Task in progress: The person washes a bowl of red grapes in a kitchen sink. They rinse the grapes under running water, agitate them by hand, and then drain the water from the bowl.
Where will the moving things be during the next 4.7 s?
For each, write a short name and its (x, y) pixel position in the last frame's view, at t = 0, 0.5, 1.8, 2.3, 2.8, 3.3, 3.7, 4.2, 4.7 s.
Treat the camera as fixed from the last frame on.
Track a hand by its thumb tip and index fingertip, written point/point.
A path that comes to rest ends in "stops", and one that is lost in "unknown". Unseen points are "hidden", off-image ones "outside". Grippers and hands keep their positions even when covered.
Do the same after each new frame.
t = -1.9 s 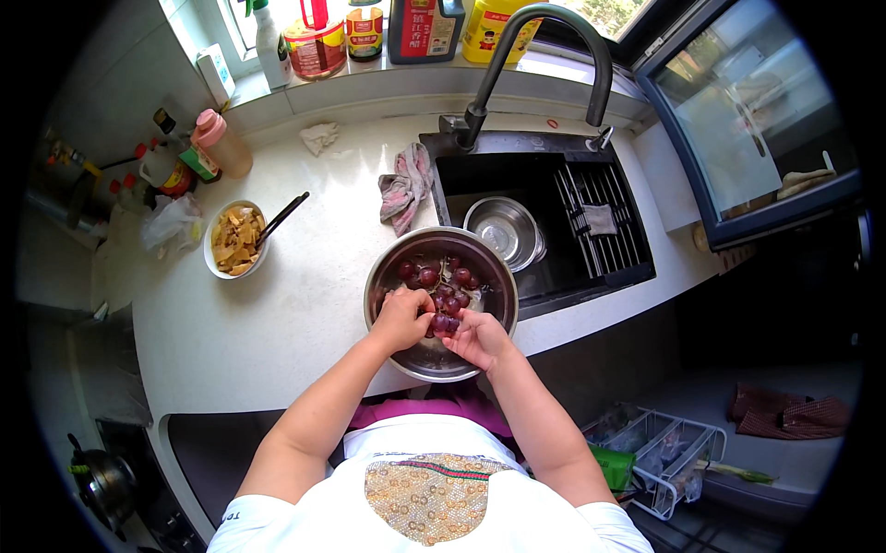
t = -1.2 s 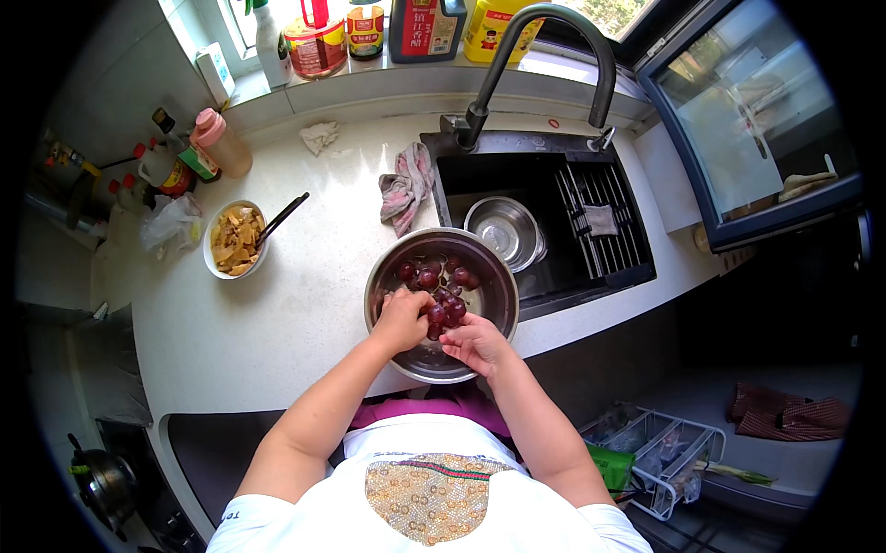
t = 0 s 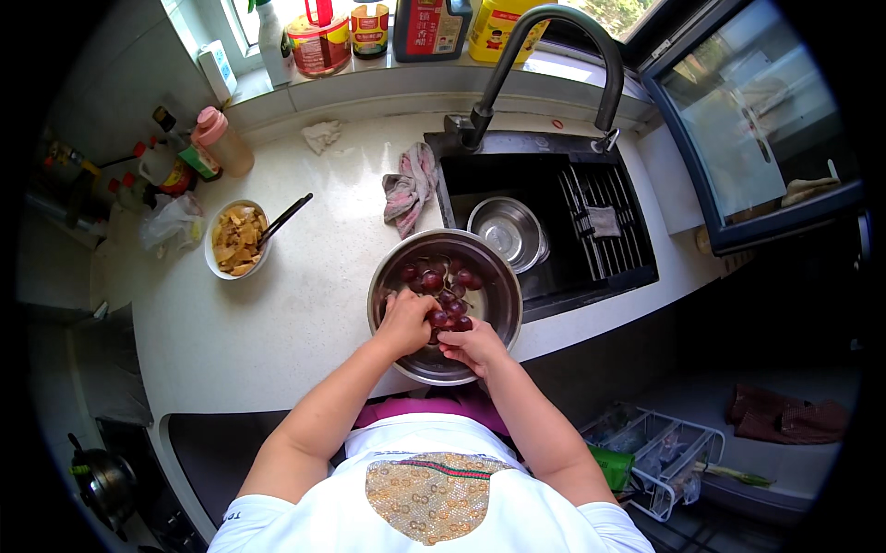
right hand: (440, 335)/(440, 325) (454, 332)/(451, 324) (460, 331)/(457, 324) (444, 335)/(445, 330) (444, 330)/(440, 323) (455, 324)/(454, 322) (452, 322)/(456, 309) (454, 313)/(460, 304) (454, 313)/(453, 308)

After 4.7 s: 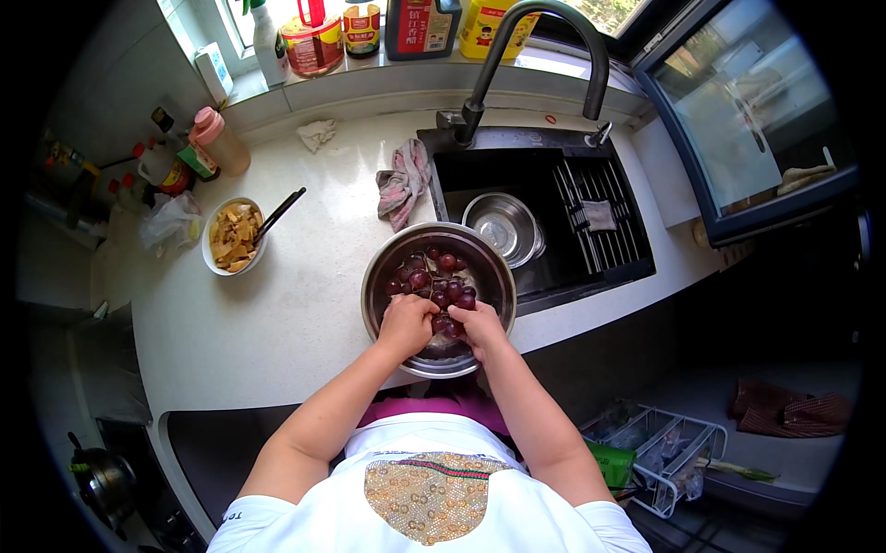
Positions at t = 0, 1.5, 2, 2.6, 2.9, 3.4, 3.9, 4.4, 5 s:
right hand: (448, 308)/(448, 303) (458, 290)/(460, 270) (448, 296)/(447, 302) (449, 312)/(463, 299) (455, 305)/(458, 300) (454, 305)/(454, 305) (446, 304)/(449, 305) (448, 313)/(453, 302) (463, 310)/(458, 307)

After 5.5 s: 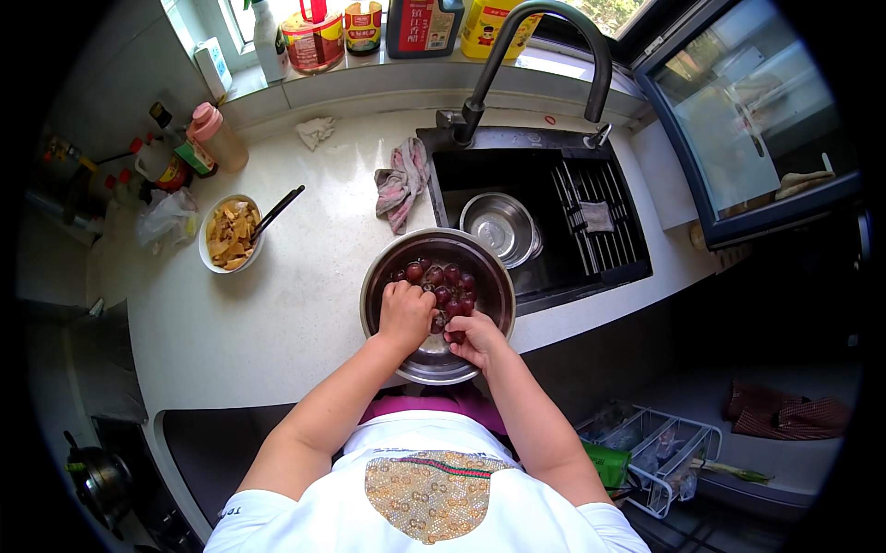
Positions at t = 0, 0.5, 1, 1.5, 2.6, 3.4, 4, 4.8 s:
bunch of red grapes: (442, 292) (441, 290) (438, 287) (438, 287) (441, 286) (442, 289) (437, 301) (437, 321)
left hand: (434, 310)/(429, 307) (433, 310)/(428, 307) (435, 305)/(426, 302) (434, 306)/(426, 303) (434, 313)/(430, 309) (434, 315)/(432, 306) (433, 300)/(406, 261) (437, 292)/(426, 286)
right hand: (447, 326)/(448, 314) (445, 319)/(474, 290) (446, 320)/(451, 305) (441, 322)/(444, 313) (450, 309)/(452, 311) (438, 311)/(439, 308) (443, 282)/(472, 266) (437, 302)/(452, 278)

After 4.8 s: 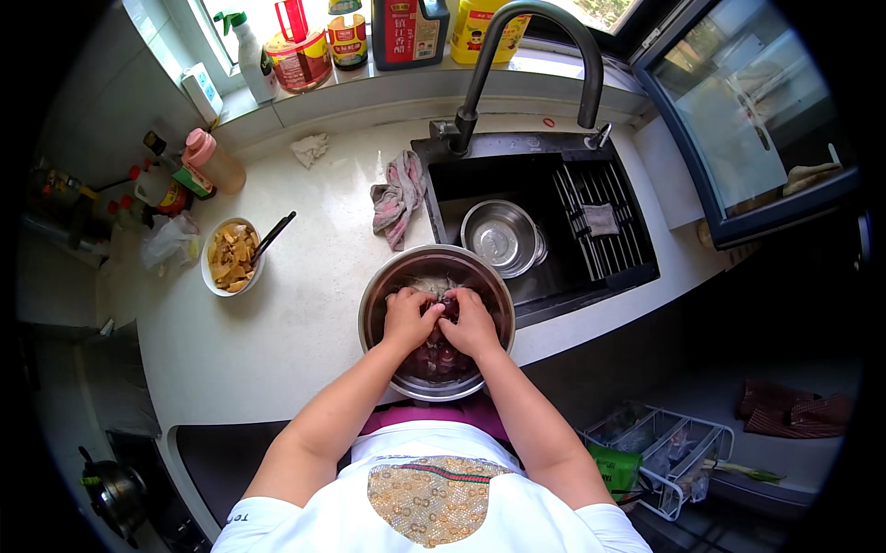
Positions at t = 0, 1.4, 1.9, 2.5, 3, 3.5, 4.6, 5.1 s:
large stainless steel bowl: (436, 322) (436, 322) (427, 321) (511, 264) (526, 240) (541, 227) (517, 225) (514, 224)
bunch of red grapes: (439, 336) (433, 321) (443, 322) (498, 266) (498, 248) hidden (532, 228) (529, 230)
left hand: (437, 307)/(426, 301) (417, 321)/(415, 307) (390, 361)/(389, 358) (473, 290)/(469, 292) (491, 250)/(472, 244) (524, 237)/(495, 208) (439, 184)/(430, 149) (468, 225)/(428, 218)
right hand: (438, 317)/(452, 292) (450, 334)/(442, 303) (472, 308)/(466, 289) (502, 297)/(500, 239) (485, 287)/(497, 226) (478, 272)/(505, 217) (564, 235)/(558, 245) (559, 239)/(552, 248)

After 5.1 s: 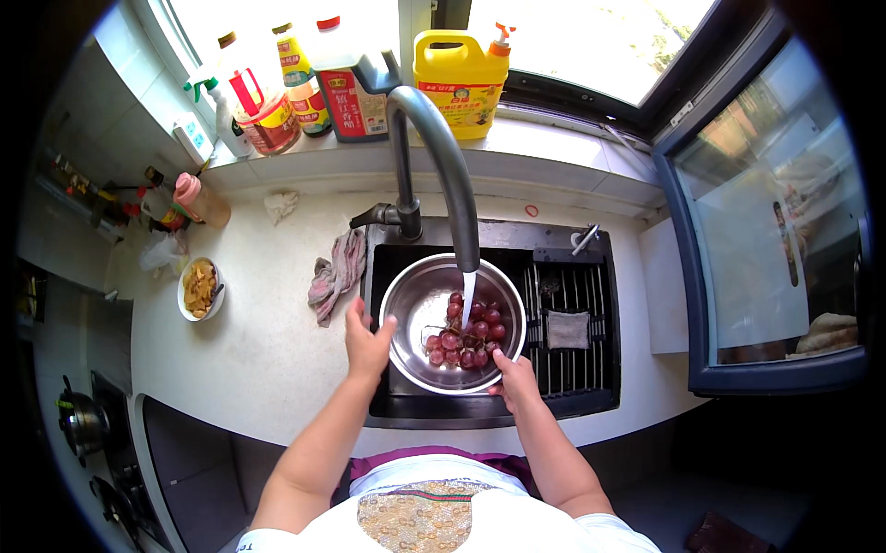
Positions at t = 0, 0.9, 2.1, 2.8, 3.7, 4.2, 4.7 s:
large stainless steel bowl: (453, 324) (453, 343) (467, 352) (472, 356) (474, 363) (467, 357) (441, 332)
bunch of red grapes: (467, 333) (439, 357) (453, 364) (466, 372) (471, 380) (468, 378) (445, 337)
left hand: (391, 319)/(360, 301) (416, 390)/(421, 376) (425, 389)/(430, 370) (427, 392)/(431, 375) (428, 396)/(431, 375) (426, 395)/(433, 381) (408, 384)/(411, 361)
right hand: (496, 351)/(489, 356) (439, 363)/(440, 323) (449, 359)/(473, 330) (452, 353)/(455, 329) (456, 323)/(455, 328) (444, 348)/(457, 316) (422, 372)/(414, 347)

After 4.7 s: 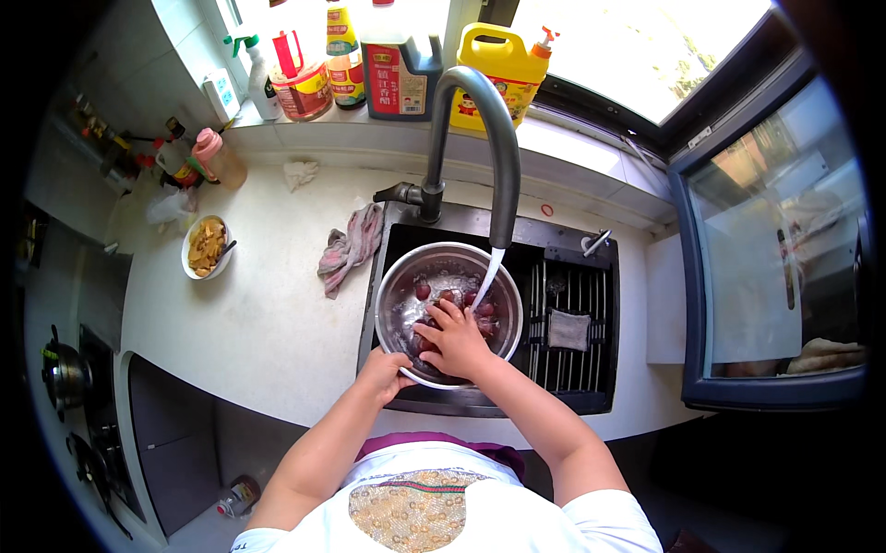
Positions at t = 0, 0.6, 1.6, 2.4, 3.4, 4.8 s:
large stainless steel bowl: (448, 315) (358, 324) (315, 338) stops
bunch of red grapes: (451, 321) (369, 332) (337, 335) (336, 350) (325, 355) (329, 358)
dark gray faucet lever handle: (393, 194) (405, 190) (412, 193) stops
left hand: (409, 364)/(413, 342) (326, 370)/(331, 359) (321, 339)/(317, 313) (330, 335)/(334, 312) (333, 317)/(333, 315) (337, 321)/(336, 311)
right hand: (424, 354)/(419, 327) (382, 215)/(377, 197) (331, 363)/(339, 336) (337, 338)/(359, 320) (329, 331)/(341, 318) (336, 332)/(343, 326)

